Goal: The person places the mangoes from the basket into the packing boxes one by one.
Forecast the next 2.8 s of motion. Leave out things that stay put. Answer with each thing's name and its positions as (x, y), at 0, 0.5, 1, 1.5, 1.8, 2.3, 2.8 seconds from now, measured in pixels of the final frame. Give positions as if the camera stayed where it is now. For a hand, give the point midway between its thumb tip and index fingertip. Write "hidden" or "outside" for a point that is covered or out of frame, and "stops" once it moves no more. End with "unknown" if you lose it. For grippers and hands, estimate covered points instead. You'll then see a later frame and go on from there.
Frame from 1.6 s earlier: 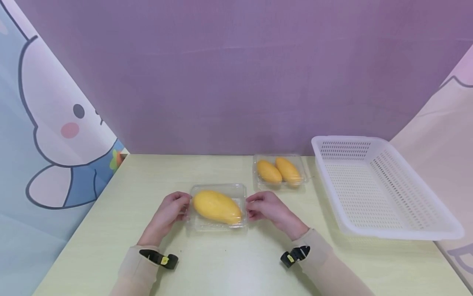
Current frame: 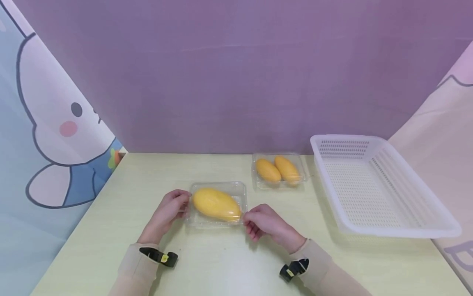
clear plastic box with one large mango: (217, 204) (219, 199) (220, 195) (221, 192) (220, 189) (220, 185) (221, 180)
left hand: (187, 196) (189, 195) (189, 202) (191, 200) (191, 198) (192, 192) (193, 188)
right hand: (242, 225) (243, 221) (244, 213) (244, 210) (243, 207) (243, 203) (242, 197)

